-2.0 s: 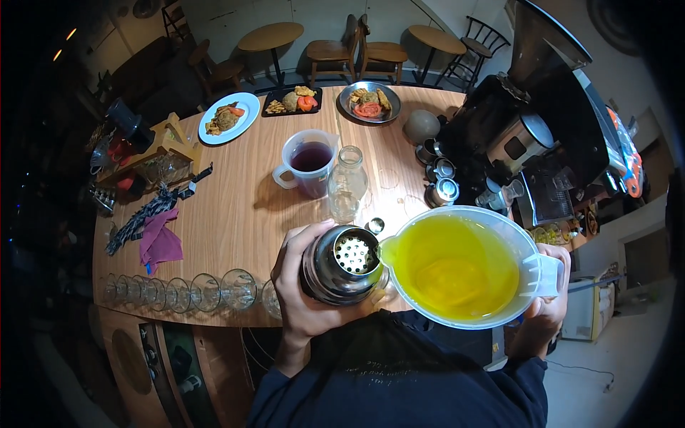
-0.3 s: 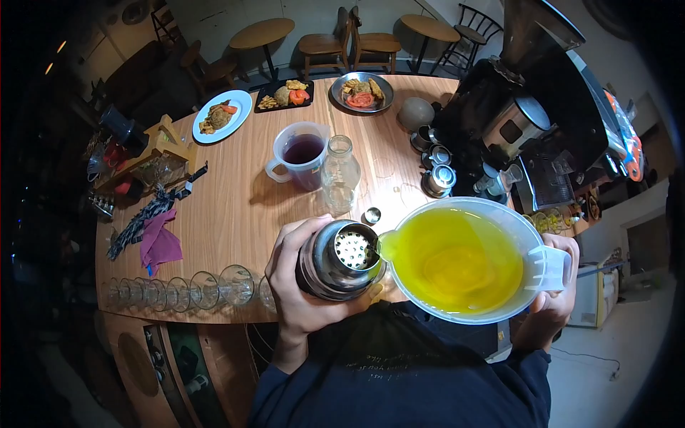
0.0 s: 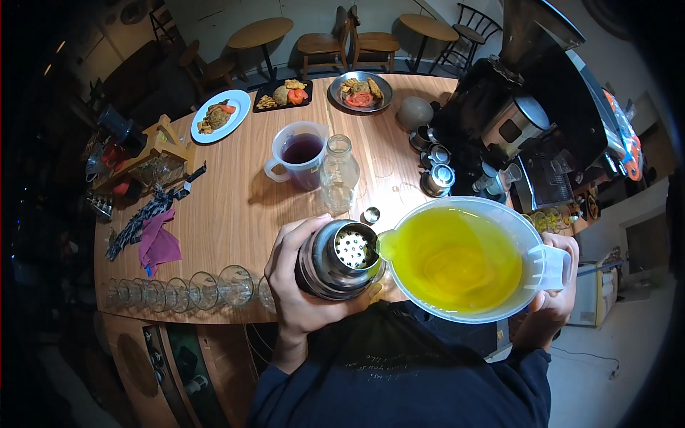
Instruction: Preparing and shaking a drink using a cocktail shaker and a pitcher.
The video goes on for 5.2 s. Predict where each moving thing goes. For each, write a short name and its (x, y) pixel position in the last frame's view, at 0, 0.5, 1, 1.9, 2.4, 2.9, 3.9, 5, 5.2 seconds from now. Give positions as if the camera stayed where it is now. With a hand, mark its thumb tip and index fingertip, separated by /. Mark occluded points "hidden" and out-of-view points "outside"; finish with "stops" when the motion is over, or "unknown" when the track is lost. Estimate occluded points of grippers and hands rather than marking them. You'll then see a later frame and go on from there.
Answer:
left hand: (356, 285)/(324, 219) (371, 284)/(327, 220) (375, 285)/(329, 222) (365, 286)/(324, 223) (366, 286)/(324, 222) stops
right hand: (532, 311)/(549, 237) (531, 311)/(546, 239) (530, 312)/(545, 240) (529, 315)/(547, 241) (526, 314)/(545, 244) (529, 310)/(542, 266) (526, 309)/(539, 265) (519, 312)/(538, 249) (521, 311)/(539, 253)

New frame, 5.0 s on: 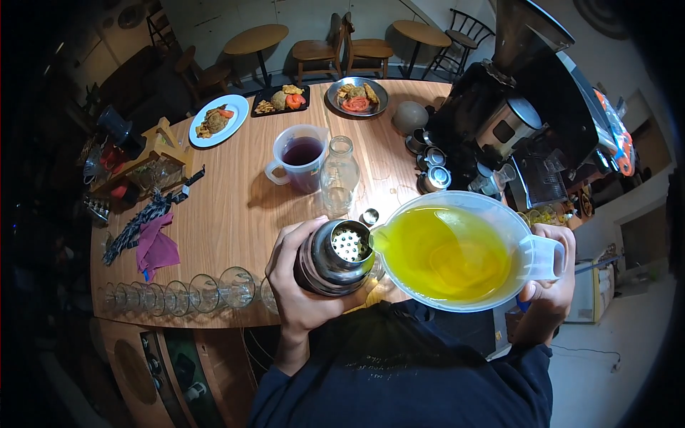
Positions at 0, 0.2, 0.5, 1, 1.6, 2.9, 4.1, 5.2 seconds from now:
right hand: (522, 297)/(536, 239) (524, 295)/(536, 243) (525, 295)/(536, 256) (523, 293)/(536, 254) (526, 295)/(536, 259) (515, 295)/(531, 240) (520, 297)/(536, 249) (522, 297)/(536, 256)

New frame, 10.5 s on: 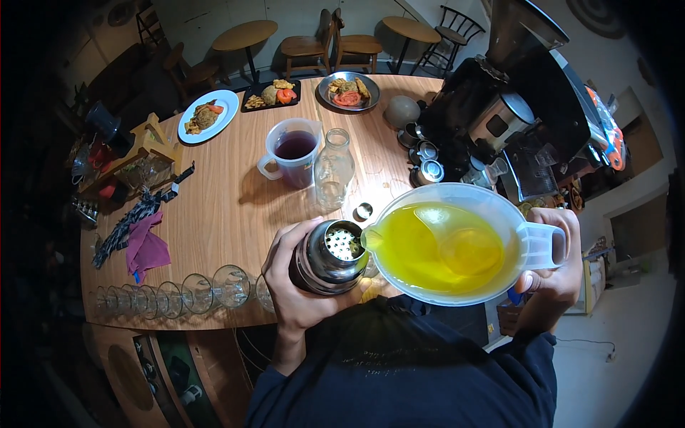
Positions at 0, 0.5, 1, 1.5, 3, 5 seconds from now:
right hand: (522, 284)/(534, 246) (519, 284)/(532, 247) (519, 287)/(535, 250) (520, 290)/(536, 251) (516, 294)/(528, 253) (515, 298)/(535, 254)

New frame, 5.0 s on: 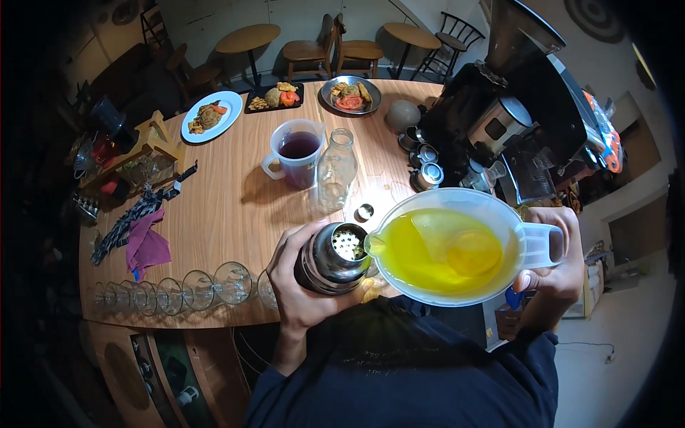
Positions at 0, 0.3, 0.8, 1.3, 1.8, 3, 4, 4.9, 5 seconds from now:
right hand: (517, 287)/(534, 248) (516, 287)/(535, 244) (516, 286)/(533, 247) (513, 287)/(533, 244) (512, 289)/(535, 246) (505, 295)/(528, 224) (511, 287)/(533, 242) (507, 297)/(526, 216) (507, 296)/(527, 215)

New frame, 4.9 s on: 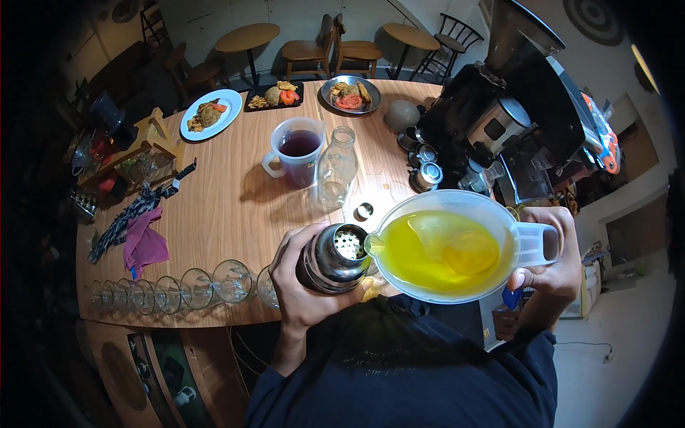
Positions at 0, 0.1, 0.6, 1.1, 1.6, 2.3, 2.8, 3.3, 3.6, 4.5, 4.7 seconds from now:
right hand: (509, 293)/(526, 213) (509, 292)/(526, 212) (505, 292)/(524, 211) (502, 298)/(525, 210) (504, 293)/(524, 229) (504, 294)/(525, 212) stops

